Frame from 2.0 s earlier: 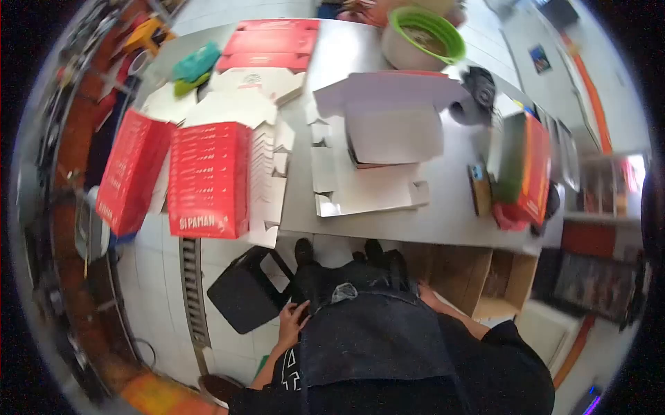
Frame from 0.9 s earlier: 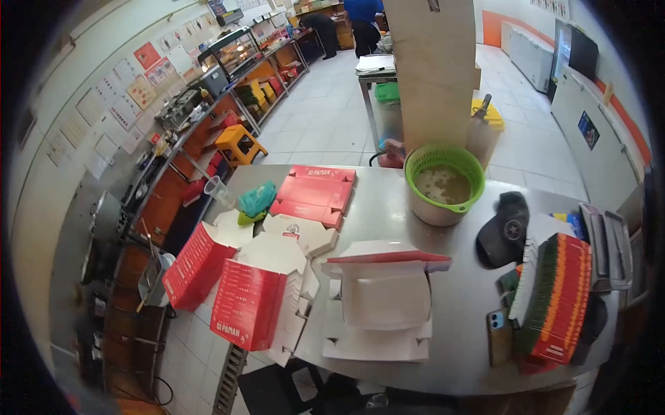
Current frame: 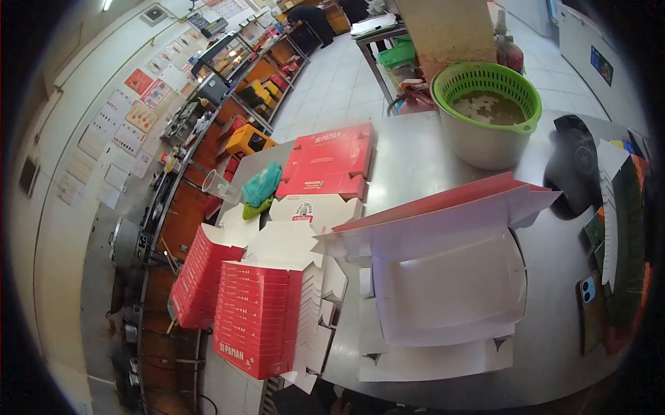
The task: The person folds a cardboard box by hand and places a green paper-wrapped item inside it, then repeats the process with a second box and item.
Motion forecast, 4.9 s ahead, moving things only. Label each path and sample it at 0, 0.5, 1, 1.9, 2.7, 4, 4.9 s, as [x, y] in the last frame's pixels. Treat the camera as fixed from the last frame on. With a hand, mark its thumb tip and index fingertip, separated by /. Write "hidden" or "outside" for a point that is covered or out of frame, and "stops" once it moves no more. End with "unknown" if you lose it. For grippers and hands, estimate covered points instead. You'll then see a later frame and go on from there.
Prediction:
stack of nested red and green boxes with open white lids: [447, 278] [447, 278] [447, 278] [447, 278] [447, 278] [561, 236] [582, 236]
left hand: [356, 383]/[346, 377] [354, 385]/[342, 378] [368, 382]/[357, 372] outside/[371, 412] outside [534, 269]/[516, 251] [562, 287]/[528, 206]
right hand: [442, 303]/[446, 301] [448, 322]/[453, 319] [470, 355]/[475, 350] [502, 387]/[515, 372] [499, 410]/[527, 380] outside/[515, 384] [488, 414]/[520, 385]

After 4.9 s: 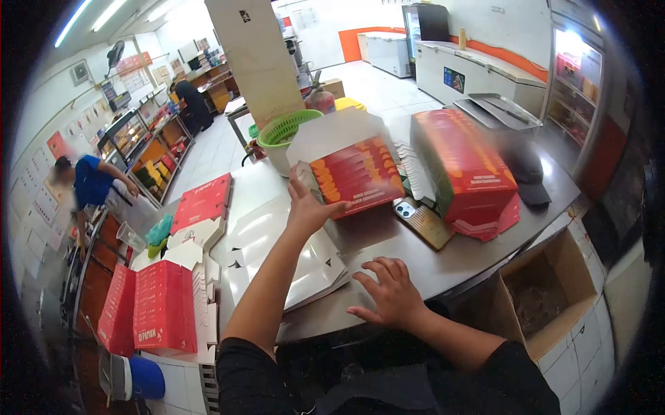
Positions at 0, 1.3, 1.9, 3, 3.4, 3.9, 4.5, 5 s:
left hand: [347, 200]/[292, 164] [331, 209]/[297, 192] [325, 212]/[309, 196] [322, 214]/[301, 188] [290, 338]/[289, 315] [296, 380]/[283, 375] [279, 359]/[280, 355] [276, 367]/[280, 360]
right hand: [350, 309]/[360, 275] [364, 289]/[368, 260] [400, 138]/[383, 138] [315, 225]/[316, 194] [322, 226]/[323, 198] [338, 240]/[343, 202] [447, 327]/[450, 321] [399, 316]/[399, 306]

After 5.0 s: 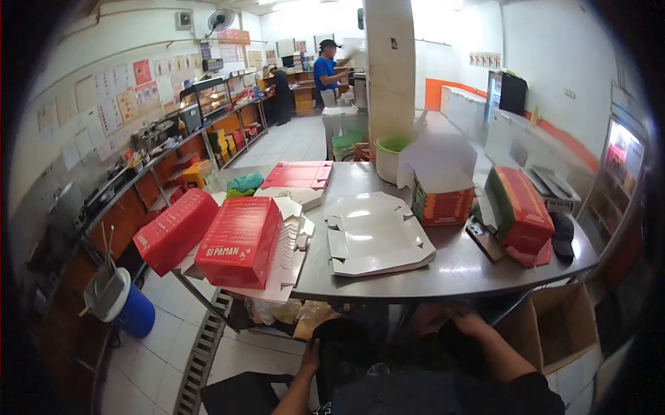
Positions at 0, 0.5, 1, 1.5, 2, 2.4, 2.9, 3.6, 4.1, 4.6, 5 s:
red and green foldable cardboard box with white inside: [374, 234] [374, 234] [374, 234] [373, 228] [368, 195] [281, 160] [350, 223] stops
left hand: [318, 337]/[317, 335] [315, 361]/[313, 361] [408, 266]/[402, 252] [395, 256]/[390, 251] [360, 207]/[364, 198] [296, 244]/[279, 228] [340, 260]/[332, 261] [337, 265]/[333, 262] [338, 265]/[333, 264] [348, 270]/[328, 264] [350, 269]/[331, 264]
right hand: [448, 313]/[447, 308] [425, 323]/[425, 320] [410, 332]/[407, 332] [404, 331]/[402, 330] [409, 329]/[406, 330] [419, 329]/[418, 326] [458, 249]/[456, 230] [448, 235]/[453, 217] [451, 231]/[455, 216] [453, 228]/[458, 208] [454, 225]/[460, 204]

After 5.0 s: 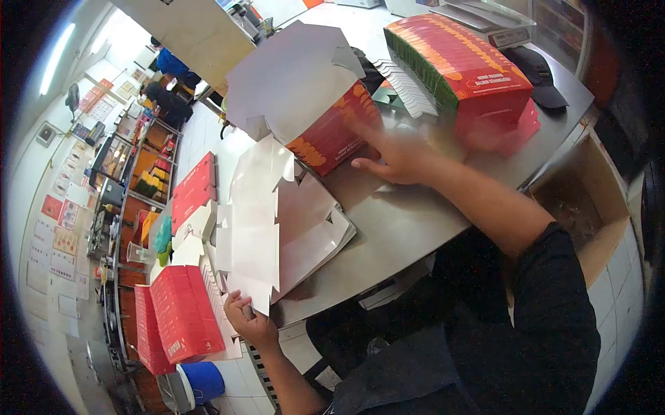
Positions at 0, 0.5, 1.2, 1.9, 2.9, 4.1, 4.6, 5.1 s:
red and green foldable cardboard box with white inside: [255, 223] [254, 222] [133, 263] [75, 135] [116, 189] [120, 191] [109, 201] [117, 197]
left hand: [266, 296]/[247, 302] [259, 298]/[249, 303] [152, 350]/[154, 330] [64, 216]/[76, 145] [117, 193]/[116, 152] [126, 207]/[118, 169] [114, 229]/[105, 190] [128, 211]/[112, 179]
right hand: [357, 163]/[351, 120] [355, 155]/[351, 105] [272, 289]/[222, 228] [195, 217]/[89, 205] [178, 249]/[122, 151] [212, 239]/[141, 201] [218, 238]/[155, 234] [210, 246]/[149, 220]

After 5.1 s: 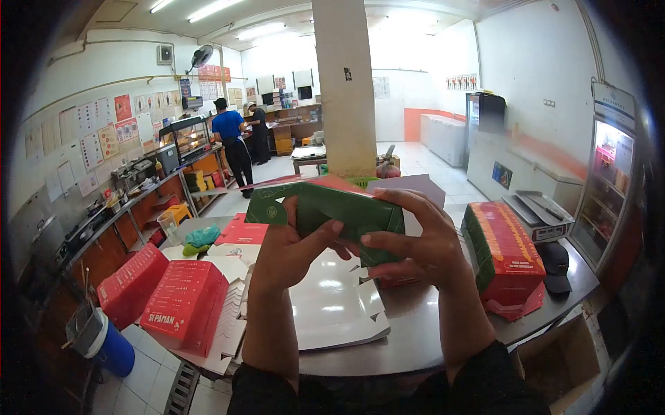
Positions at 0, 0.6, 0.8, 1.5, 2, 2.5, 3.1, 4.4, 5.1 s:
red and green foldable cardboard box with white inside: [335, 210] [334, 205] [333, 203] [332, 204] [334, 205] [332, 211] [331, 231] [323, 223] [351, 230]
left hand: [335, 224]/[328, 194] [338, 226]/[335, 202] [345, 230]/[339, 207] [351, 235]/[344, 212] [353, 231]/[347, 210] [355, 234]/[353, 211] [344, 228]/[355, 215] [371, 241]/[367, 210] [352, 242]/[347, 205]
right hand: [370, 279]/[366, 243] [373, 281]/[363, 245] [372, 278]/[365, 241] [370, 275]/[363, 245] [369, 262]/[362, 238] [371, 283]/[366, 235] [360, 279]/[363, 220] [403, 209]/[409, 152] [381, 287]/[380, 187]

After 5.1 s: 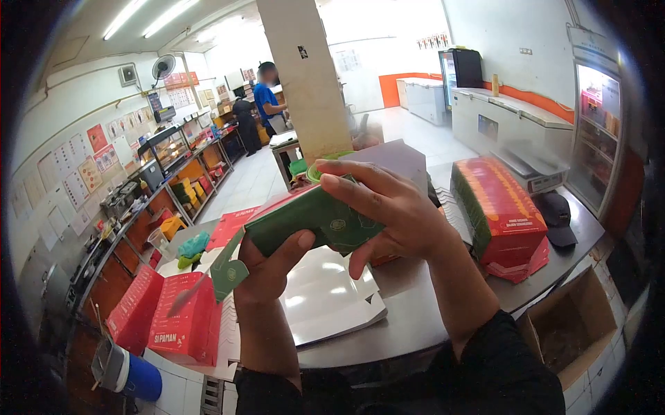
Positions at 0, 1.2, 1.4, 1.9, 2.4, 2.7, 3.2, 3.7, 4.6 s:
red and green foldable cardboard box with white inside: [301, 223] [285, 214] [285, 220] [296, 232] [293, 201] [343, 206] [349, 186] [342, 166] [353, 163]
left hand: [308, 235]/[297, 194] [298, 236]/[290, 193] [306, 238]/[295, 200] [310, 271]/[320, 211] [303, 209]/[311, 176] [344, 253]/[340, 199] [338, 225]/[316, 169] [328, 198]/[286, 164] [322, 203]/[323, 179]
right hand: [348, 280]/[318, 171] [338, 245]/[319, 225] [339, 250]/[321, 229] [337, 279]/[323, 178] [336, 286]/[322, 192] [350, 227]/[339, 163] [377, 158]/[377, 116] [399, 143]/[393, 139] [399, 141]/[408, 136]

